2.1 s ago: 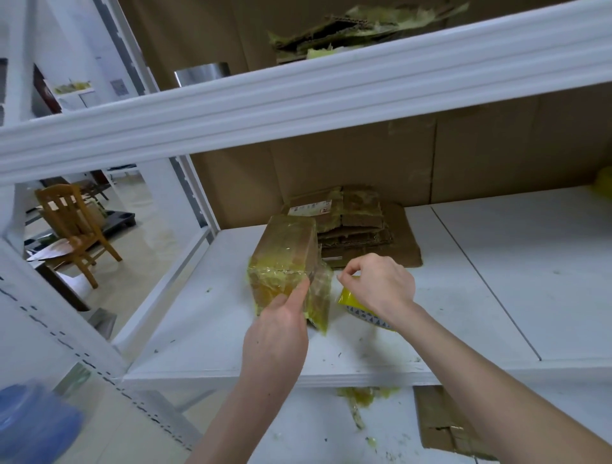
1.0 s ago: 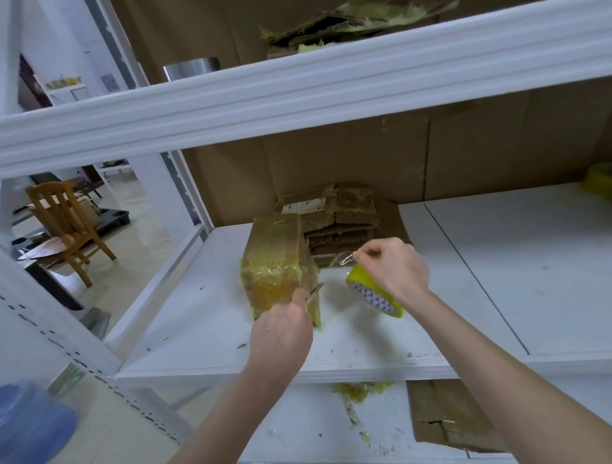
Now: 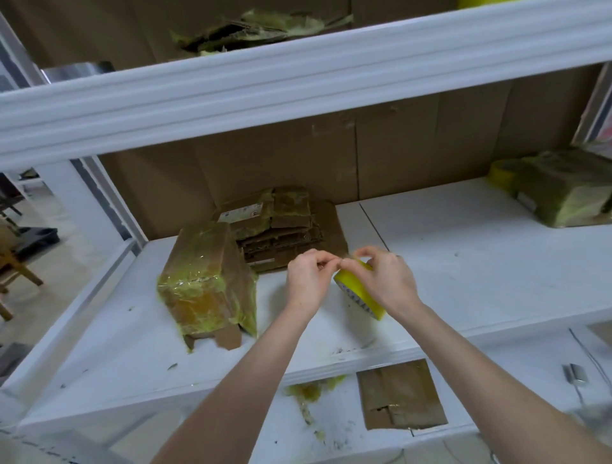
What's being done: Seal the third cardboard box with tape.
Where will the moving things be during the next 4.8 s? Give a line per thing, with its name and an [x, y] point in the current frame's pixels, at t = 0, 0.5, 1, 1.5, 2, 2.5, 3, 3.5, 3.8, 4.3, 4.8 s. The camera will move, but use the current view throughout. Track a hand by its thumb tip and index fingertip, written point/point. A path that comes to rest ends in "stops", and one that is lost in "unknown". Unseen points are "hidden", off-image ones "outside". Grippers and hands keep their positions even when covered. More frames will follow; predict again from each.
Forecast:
narrow taped cardboard box: [207, 283] [207, 283] [200, 283] [200, 282] [207, 282] [227, 285] [219, 286] [221, 285] [213, 285] [211, 286] [204, 287]
black utility knife: [312, 281] [315, 279] [308, 295] stops
left hand: [338, 259]/[339, 261] [316, 279]/[310, 290] [141, 305]/[154, 282] [169, 279]/[155, 250] [174, 281]/[159, 250] [187, 292]/[187, 261] [183, 275]/[190, 255] [182, 283]/[191, 263] [179, 286]/[187, 265] [180, 293]/[188, 272] [206, 284]/[185, 251]
right hand: [341, 258]/[354, 248] [342, 287]/[340, 277] [237, 291]/[233, 277] [197, 281]/[226, 253] [209, 281]/[233, 259] [249, 287]/[257, 256] [236, 261]/[252, 290] [256, 285]/[249, 277] [252, 278]/[239, 283] [236, 285]/[243, 282] [216, 283]/[237, 248]

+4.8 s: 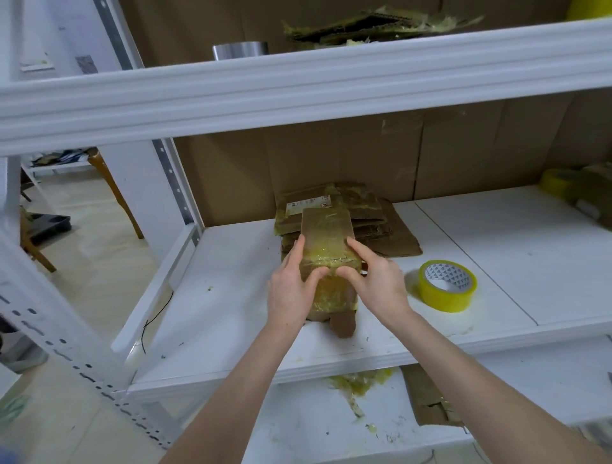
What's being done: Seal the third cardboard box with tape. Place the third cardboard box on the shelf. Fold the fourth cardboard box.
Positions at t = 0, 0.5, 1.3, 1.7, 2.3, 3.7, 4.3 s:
narrow taped cardboard box: [329, 263] [329, 263] [521, 181] [587, 196] [569, 182] [564, 184] [564, 184]
left hand: [325, 262]/[300, 230] [316, 248]/[312, 247] [494, 226]/[503, 178] [571, 223]/[578, 188] [573, 203]/[563, 194] [448, 264]/[432, 233] [337, 249]/[325, 232]
right hand: [336, 261]/[349, 230] [343, 246]/[346, 253] [578, 178]/[560, 190] outside outside/[609, 197] [474, 257]/[467, 233] [381, 231]/[387, 215]

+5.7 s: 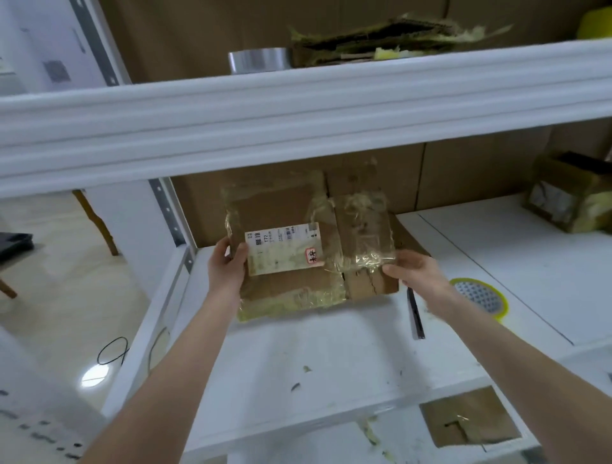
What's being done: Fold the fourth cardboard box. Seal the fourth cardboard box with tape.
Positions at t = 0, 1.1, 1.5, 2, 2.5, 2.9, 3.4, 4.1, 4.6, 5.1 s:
yellow tape roll: [476, 301] [476, 301] [476, 301] [476, 301] [476, 301] [476, 301] [476, 301] [476, 301] [454, 278] [366, 220]
wide cardboard box with white label: [306, 244] [325, 286] [331, 286] [335, 289] [345, 290] [342, 292] [349, 289] [353, 290] [369, 290] [362, 287]
left hand: [242, 242]/[241, 236] [283, 281]/[274, 263] [297, 285]/[295, 269] [318, 254]/[263, 201] [323, 250]/[293, 226] [301, 254]/[300, 238] [337, 249]/[320, 236] [351, 264]/[335, 232] [360, 267]/[336, 232] [345, 271]/[320, 229]
right hand: [381, 266]/[388, 256] [378, 278]/[402, 209] [383, 283]/[384, 223] [376, 256]/[384, 218] [369, 273]/[367, 224] [366, 252]/[361, 229] [370, 240]/[359, 230] [398, 228]/[387, 231] [460, 270]/[456, 263] [346, 183]/[356, 196]

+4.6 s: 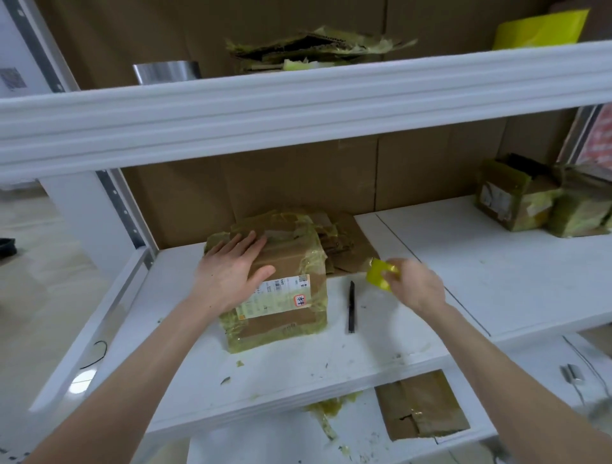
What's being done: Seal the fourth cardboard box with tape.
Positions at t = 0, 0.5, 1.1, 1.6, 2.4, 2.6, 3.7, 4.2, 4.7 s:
yellow tape roll: [384, 275] [281, 218] [252, 214] [243, 215] [251, 225] [248, 228] [238, 216] [279, 209] [316, 206]
left hand: [274, 264]/[265, 232] [268, 268]/[250, 229] [223, 215]/[227, 231] [188, 234]/[191, 246] [193, 266]/[199, 277] [209, 274]/[207, 292] [241, 275]/[232, 237] [239, 274]/[231, 232] [270, 267]/[259, 226]
right hand: [385, 266]/[386, 260] [264, 186]/[279, 197] [239, 199]/[256, 196] [233, 207]/[243, 188] [253, 221]/[241, 191] [246, 225]/[244, 198] [253, 228]/[266, 194] [297, 204]/[280, 183] [312, 200]/[290, 185]

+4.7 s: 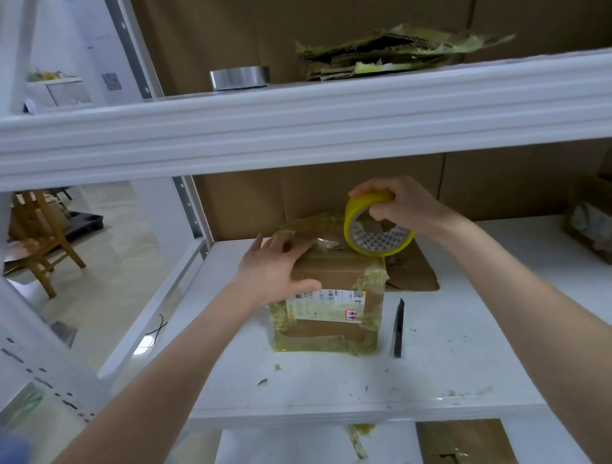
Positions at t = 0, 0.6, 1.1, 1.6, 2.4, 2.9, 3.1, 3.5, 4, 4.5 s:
yellow tape roll: [379, 224] [376, 222] [416, 255] [419, 259] [461, 285] [453, 286] [451, 285] [455, 289] [448, 296] [453, 286]
black utility knife: [399, 328] [399, 328] [399, 328] [399, 328] [399, 328] [399, 328] [399, 328] [410, 311] [410, 252] [412, 250]
left hand: [319, 277]/[311, 233] [347, 276]/[340, 231] [344, 281]/[337, 241] [389, 279]/[381, 235] [379, 275]/[382, 242] [389, 279]/[373, 250] [425, 311]/[425, 302] [394, 328]/[389, 317] [386, 273]/[395, 237] [379, 265]/[389, 247]
right hand: [370, 211]/[347, 195] [381, 213]/[383, 190] [414, 237]/[413, 217] [419, 243]/[417, 225] [431, 255]/[428, 256] [425, 249]/[422, 252] [427, 246]/[421, 251] [431, 250]/[425, 256] [420, 255]/[419, 261] [432, 246]/[424, 251]

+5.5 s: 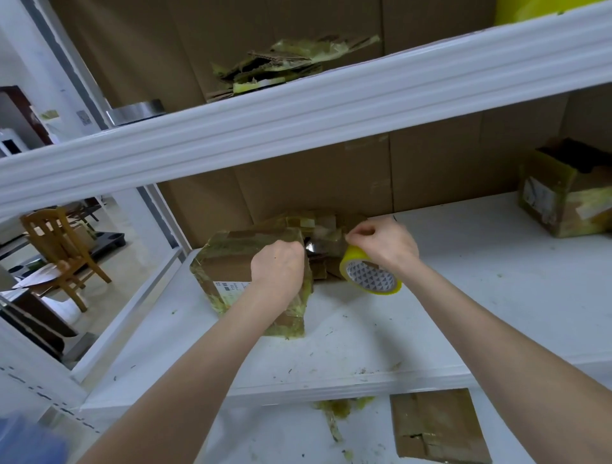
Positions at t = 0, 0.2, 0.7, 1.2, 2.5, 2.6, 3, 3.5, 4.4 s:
yellow tape roll: [370, 271] [379, 278] [393, 286] [386, 283] [313, 277] [299, 276] [306, 288] [302, 290] [314, 316]
black utility knife: [310, 246] [319, 288] [328, 303] [336, 317] [336, 317] [336, 317] [336, 317] [336, 317] hidden
wide cardboard box with white label: [249, 279] [249, 279] [249, 279] [251, 279] [238, 312] [239, 312] [259, 297] [269, 297] [259, 302]
left hand: [279, 263]/[292, 250] [303, 300]/[310, 292] [339, 286]/[350, 266] [294, 241]/[289, 228] [245, 291]/[228, 261] [231, 284]/[196, 269] [230, 284]/[217, 259] [241, 280]/[242, 258] [258, 311]/[260, 276]
right hand: [348, 232]/[346, 239] [367, 239]/[366, 242] [388, 251]/[383, 253] [376, 245]/[371, 248] [313, 236]/[314, 239] [300, 238]/[298, 241] [307, 247]/[303, 250] [311, 251]/[304, 256] [316, 272]/[309, 279]

